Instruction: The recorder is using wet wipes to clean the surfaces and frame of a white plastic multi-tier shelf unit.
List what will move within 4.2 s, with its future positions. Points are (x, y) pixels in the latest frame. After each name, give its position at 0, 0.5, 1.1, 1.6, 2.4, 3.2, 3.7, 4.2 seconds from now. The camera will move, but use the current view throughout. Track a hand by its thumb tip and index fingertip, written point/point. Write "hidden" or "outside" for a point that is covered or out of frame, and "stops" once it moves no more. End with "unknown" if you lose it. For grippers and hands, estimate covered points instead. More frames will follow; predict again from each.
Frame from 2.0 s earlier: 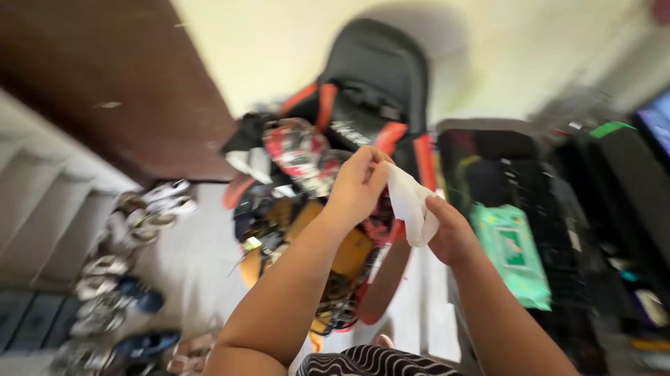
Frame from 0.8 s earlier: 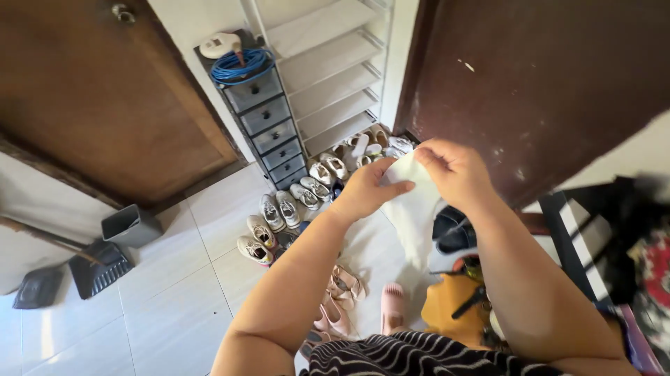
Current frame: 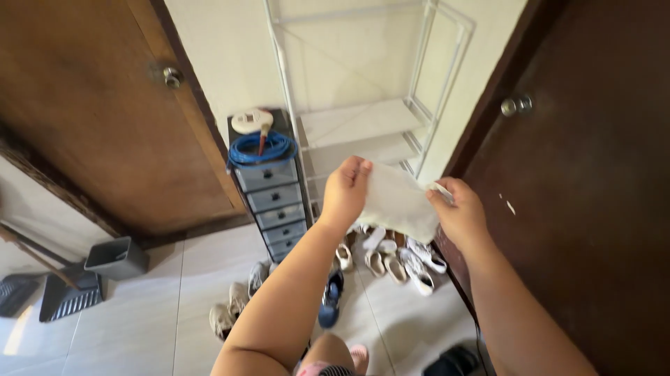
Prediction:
white wet wipe: (399, 201) (366, 106) (392, 40) outside outside outside outside outside
left hand: (369, 163)/(369, 170) (392, 117)/(389, 117) (358, 63)/(348, 56) outside outside outside outside outside
right hand: (429, 192)/(433, 185) (391, 117)/(361, 121) (413, 18)/(398, 7) outside outside outside outside outside

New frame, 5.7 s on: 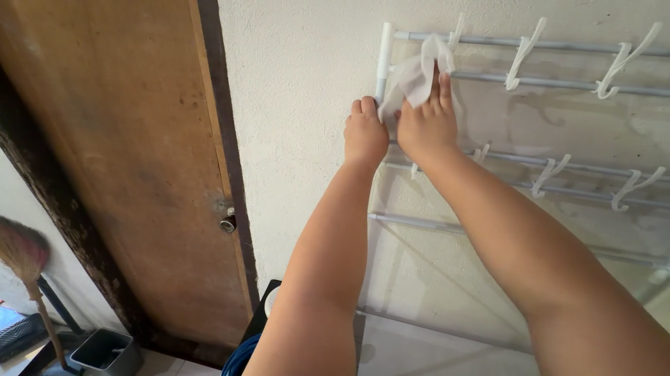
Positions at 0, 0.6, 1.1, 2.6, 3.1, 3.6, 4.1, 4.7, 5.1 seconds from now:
white wet wipe: (418, 75) (423, 53) (462, 81) (440, 68) (444, 54) (427, 49) (410, 44) (404, 79) (458, 72)
left hand: (380, 125)/(373, 104) (379, 115)/(372, 108) (375, 112)/(369, 108) (373, 114)/(364, 109) (373, 114)/(364, 109) (373, 114)/(365, 109) (374, 114)/(366, 109) (370, 122)/(366, 108) (373, 114)/(365, 110)
right hand: (400, 113)/(412, 71) (404, 95)/(416, 63) (429, 115)/(440, 106) (439, 63)/(444, 63) (461, 57)/(462, 35) unknown

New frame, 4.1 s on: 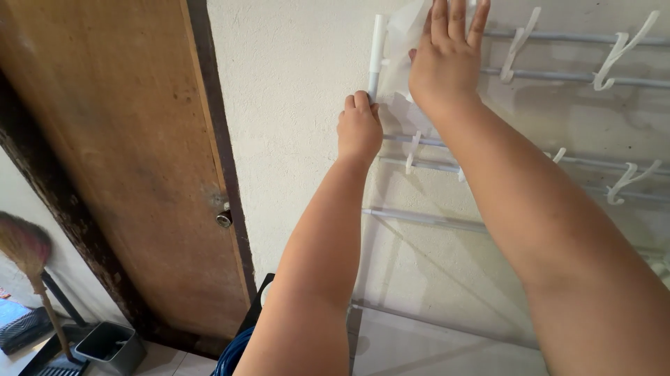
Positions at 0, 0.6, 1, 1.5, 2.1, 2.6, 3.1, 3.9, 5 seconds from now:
white wet wipe: (410, 31) (404, 68) (460, 60) (477, 63) (433, 111) (420, 46) (401, 75) (408, 76) (396, 32)
left hand: (374, 104)/(366, 100) (370, 113)/(366, 99) (373, 104)/(365, 100) (370, 102)/(363, 99) (431, 87)/(424, 75) (416, 19)/(420, 7) (419, 31)/(418, 25) (424, 32)/(421, 24) (447, 35)/(458, 16)
right hand: (414, 56)/(436, 16) (410, 99)/(414, 68) (439, 95)/(458, 63) (488, 78)/(486, 55) (456, 108)/(453, 70) (548, 41)/(546, 37) (537, 51)/(537, 43) (533, 52)/(532, 37) (519, 58)/(523, 38)

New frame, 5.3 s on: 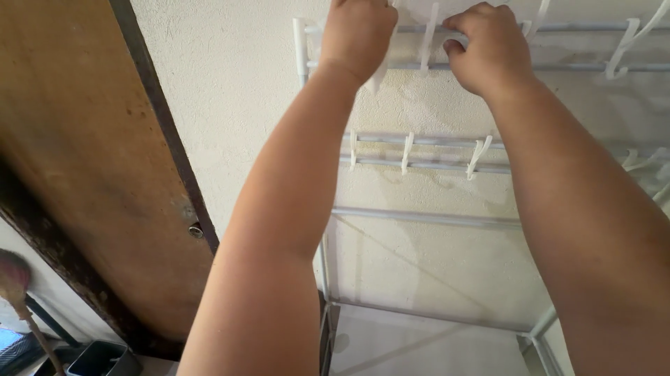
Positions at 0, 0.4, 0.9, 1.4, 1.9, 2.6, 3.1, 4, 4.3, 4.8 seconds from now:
white wet wipe: (381, 65) (386, 41) (377, 44) (358, 50) (418, 101) (431, 77) (419, 24) (449, 17) (470, 8) (473, 54)
left hand: (377, 28)/(381, 29) (408, 81)/(420, 43) (403, 76)/(414, 54) (379, 85)/(386, 77) (397, 90)/(403, 67) (383, 75)/(398, 58) (379, 78)/(400, 46) (379, 82)/(398, 41) (384, 79)/(400, 48) (389, 82)/(404, 48)
right hand: (448, 45)/(448, 24) (451, 41)/(447, 23) (444, 47)/(440, 27) (446, 49)/(446, 27) (435, 90)/(433, 67) (433, 72)/(429, 69) (440, 23)/(435, 17) (456, 37)/(449, 34) (478, 38)/(471, 38) (463, 84)/(460, 78)

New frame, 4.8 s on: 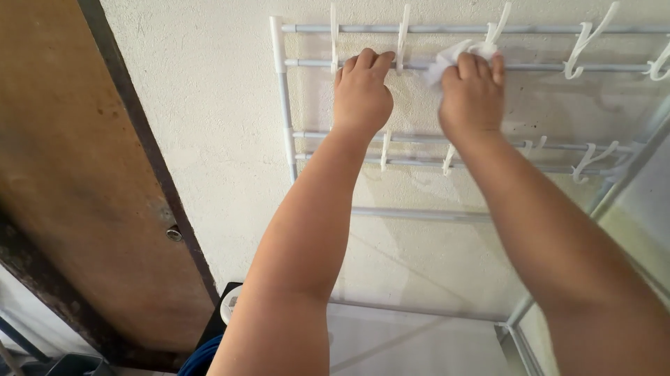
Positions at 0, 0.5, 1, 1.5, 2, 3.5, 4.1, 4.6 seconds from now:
white wet wipe: (459, 57) (470, 100) (501, 52) (510, 36) (546, 60) (497, 81) (629, 69) (634, 74)
left hand: (379, 87)/(393, 54) (377, 85)/(391, 56) (381, 86)/(396, 64) (381, 88)/(396, 66) (378, 87)/(393, 66) (376, 90)/(389, 68) stops
right hand: (450, 86)/(447, 80) (483, 131)/(486, 126) (515, 62)/(508, 49) (517, 53)/(506, 44) (516, 96)/(512, 93) (516, 91)/(516, 93) (626, 87)/(645, 71) (624, 108)/(619, 105)

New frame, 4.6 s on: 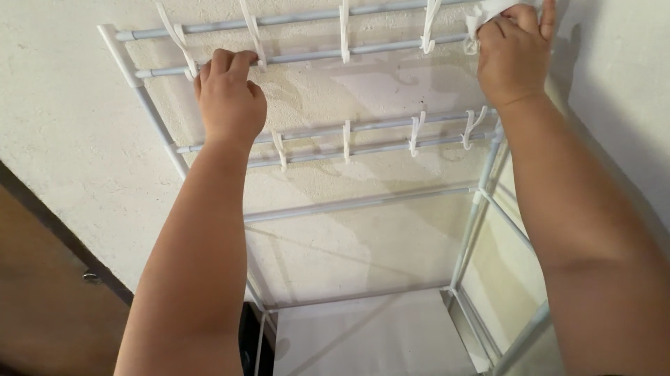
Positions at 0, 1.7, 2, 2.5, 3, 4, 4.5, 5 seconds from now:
white wet wipe: (490, 15) hidden (516, 20) (517, 33) (508, 91) (525, 62) (515, 67) (501, 120)

